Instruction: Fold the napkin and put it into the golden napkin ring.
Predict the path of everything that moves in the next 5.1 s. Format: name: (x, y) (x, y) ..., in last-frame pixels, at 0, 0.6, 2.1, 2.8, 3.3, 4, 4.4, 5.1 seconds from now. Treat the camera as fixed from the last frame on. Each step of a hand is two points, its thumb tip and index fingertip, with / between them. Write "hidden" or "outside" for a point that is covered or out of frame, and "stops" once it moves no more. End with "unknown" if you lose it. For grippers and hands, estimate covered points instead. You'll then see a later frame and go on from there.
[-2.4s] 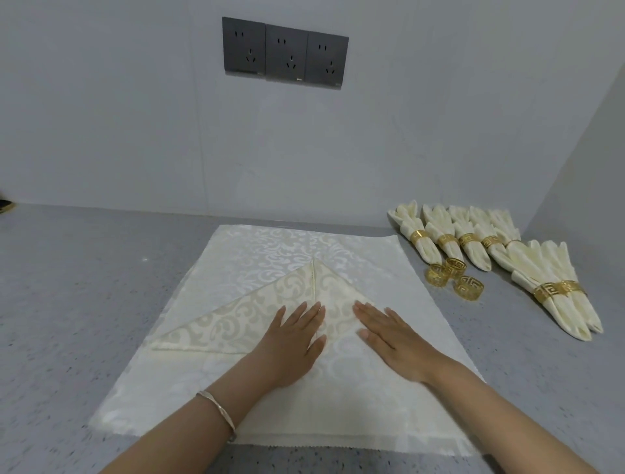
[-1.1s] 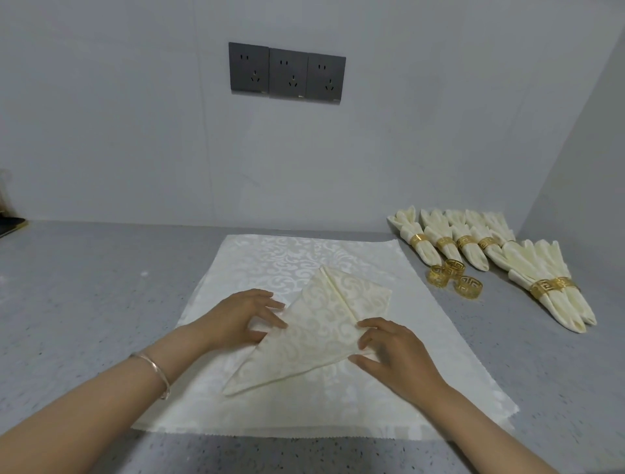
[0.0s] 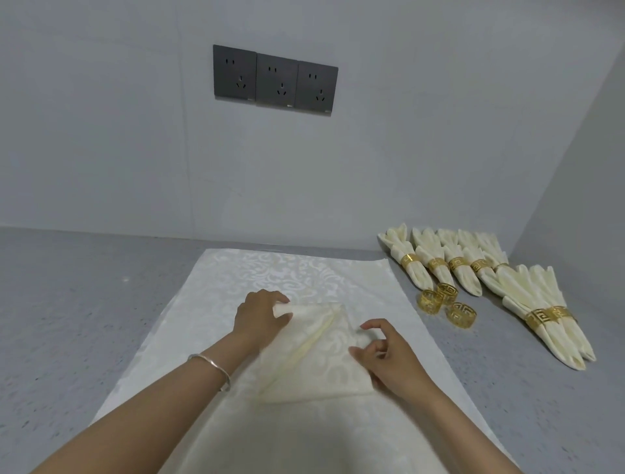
cream patterned cloth napkin: (312, 354) (314, 348) (313, 346) (308, 340) (308, 353) (343, 387) (339, 388) (334, 383)
left hand: (290, 309)/(287, 296) (307, 355)/(287, 319) (294, 357)/(313, 332) (305, 354)/(301, 312) (289, 310)/(272, 313) (336, 359)/(346, 334) (329, 364)/(343, 338) (309, 429)/(322, 362)
right hand: (350, 348)/(358, 333) (351, 320)/(358, 309) (356, 361)/(348, 353) (345, 344)/(353, 347) (346, 338)/(355, 343) (360, 332)/(363, 325) (364, 389)/(352, 364) (352, 438)/(360, 409)

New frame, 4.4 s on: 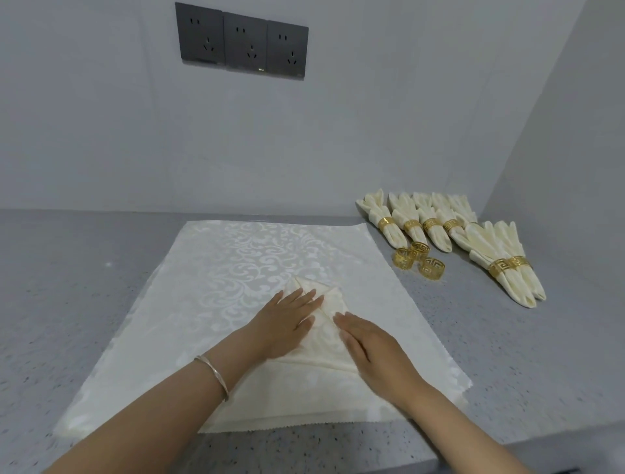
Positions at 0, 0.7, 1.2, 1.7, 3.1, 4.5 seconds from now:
cream patterned cloth napkin: (320, 334) (314, 328) (320, 316) (322, 314) (334, 326) (336, 318)
left hand: (311, 315)/(323, 292) (293, 367)/(303, 313) (305, 310)/(289, 320) (299, 306)/(315, 285) (324, 359)/(329, 295) (322, 305)/(295, 294)
right hand: (342, 332)/(331, 313) (330, 370)/(339, 349) (337, 340)/(358, 356) (338, 335)/(324, 321) (325, 325)/(321, 336) (345, 330)/(354, 323)

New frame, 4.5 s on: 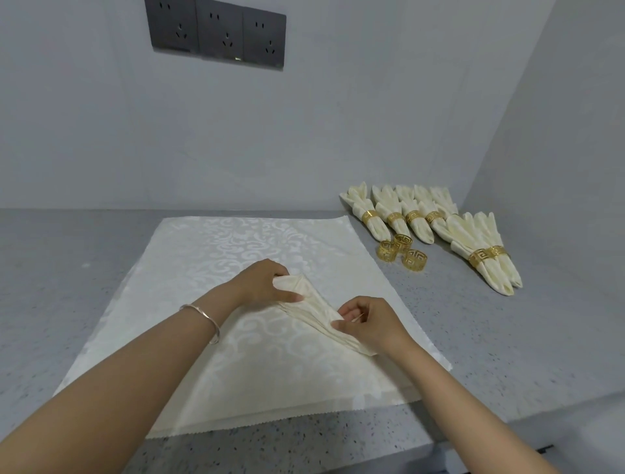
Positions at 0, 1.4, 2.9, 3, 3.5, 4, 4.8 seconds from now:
cream patterned cloth napkin: (320, 313) (356, 271) (314, 300) (313, 299) (330, 296) (336, 305) (371, 275)
golden napkin ring: (414, 260) (417, 259) (345, 311) (341, 309) (329, 295) (336, 302) (372, 278)
left hand: (306, 300)/(279, 290) (358, 268)/(353, 259) (346, 326)/(349, 297) (342, 322)/(342, 297) (326, 307)/(337, 285) (311, 271)/(298, 293) (344, 267)/(346, 272)
right hand: (329, 324)/(338, 317) (407, 260)/(428, 248) (350, 313)/(355, 309) (354, 310)/(359, 309) (363, 325)/(373, 321) (344, 279)/(354, 287) (383, 263)/(381, 271)

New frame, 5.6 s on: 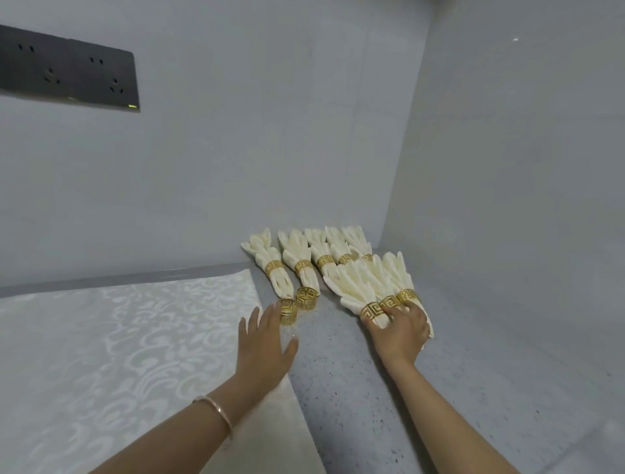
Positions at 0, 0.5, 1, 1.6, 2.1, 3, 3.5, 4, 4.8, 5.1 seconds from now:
cream patterned cloth napkin: (367, 303) (358, 294) (355, 299) stops
golden napkin ring: (372, 312) (363, 300) (359, 303) stops
cream patterned cloth napkin: (132, 369) (132, 369) (132, 369) (135, 386) (134, 378) (137, 435) (140, 428) (103, 437) (72, 453) (72, 453)
left hand: (297, 330)/(279, 305) (297, 335)/(278, 304) outside/(181, 399) outside outside outside outside (20, 438)/(37, 397) outside outside
right hand: (362, 314)/(379, 312) (355, 304)/(376, 295) (208, 459)/(211, 425) outside outside (208, 365)/(234, 354) (217, 351)/(229, 354) (82, 419)/(97, 381) (185, 426)/(216, 379) (226, 411)/(254, 372)

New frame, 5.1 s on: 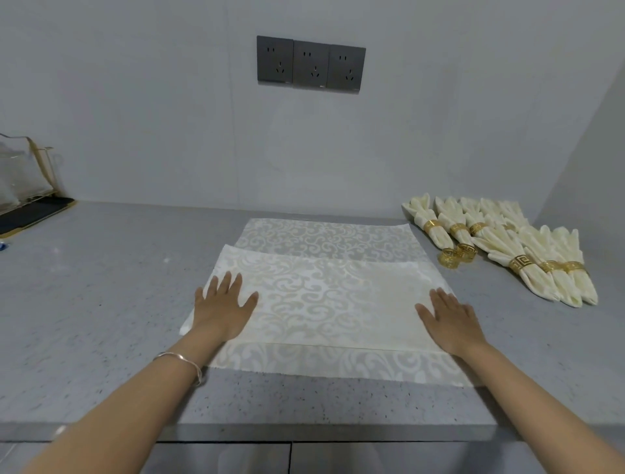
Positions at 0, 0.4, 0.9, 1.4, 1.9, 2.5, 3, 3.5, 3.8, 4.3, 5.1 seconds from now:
cream patterned cloth napkin: (330, 300) (330, 300) (329, 304) (334, 300) (350, 304) (351, 306) (345, 306) (345, 306) (347, 309) (349, 311) (337, 309)
left hand: (256, 292)/(238, 271) (255, 292)/(238, 271) (254, 291)/(236, 269) (213, 255)/(203, 245) (268, 304)/(266, 283) (274, 293)/(266, 275) (276, 294)/(264, 271) (281, 294)/(268, 269) (313, 290)/(296, 268) (321, 295)/(297, 271) (337, 295)/(336, 275)
right hand: (419, 304)/(432, 289) (329, 280)/(339, 258) (289, 265)/(305, 250) (254, 257)/(254, 252) (329, 312)/(307, 307) (321, 301)/(305, 305) (290, 289)/(288, 269) (350, 257)/(352, 244) (391, 278)/(398, 261) (401, 274)/(414, 256) (354, 334)/(339, 326)

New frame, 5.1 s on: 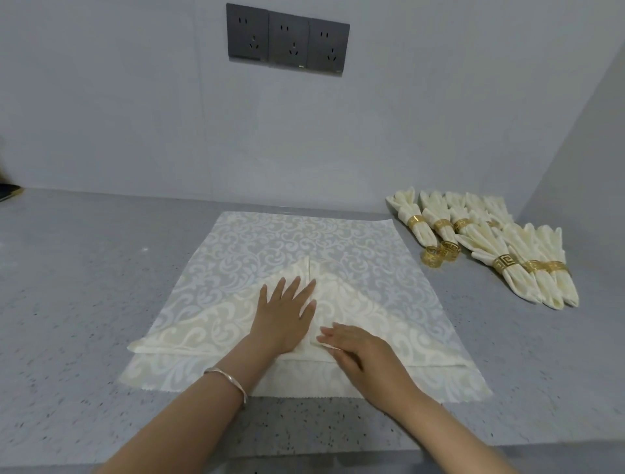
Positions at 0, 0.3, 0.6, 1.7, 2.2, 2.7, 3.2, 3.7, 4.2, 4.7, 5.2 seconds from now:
cream patterned cloth napkin: (311, 318) (308, 317) (308, 317) (308, 317) (308, 316) (308, 318) (310, 320) (311, 321) (300, 311) (290, 310) (286, 313)
left hand: (312, 300)/(312, 276) (316, 304)/(314, 280) (317, 304)/(314, 279) (306, 350)/(302, 318) (304, 337)/(304, 330) (307, 337)/(310, 342) (319, 344)/(320, 339) (324, 365)/(319, 366) (334, 353)/(317, 341) (328, 324)/(315, 338) (331, 337)/(330, 287)
right hand: (328, 347)/(313, 336) (333, 328)/(321, 311) (327, 293)/(324, 274) (328, 360)/(320, 338) (332, 349)/(322, 335) (327, 360)/(317, 349) (329, 371)/(317, 339) (398, 365)/(368, 338) (378, 253)/(374, 254) (323, 267)/(327, 264) (319, 263)/(320, 262)

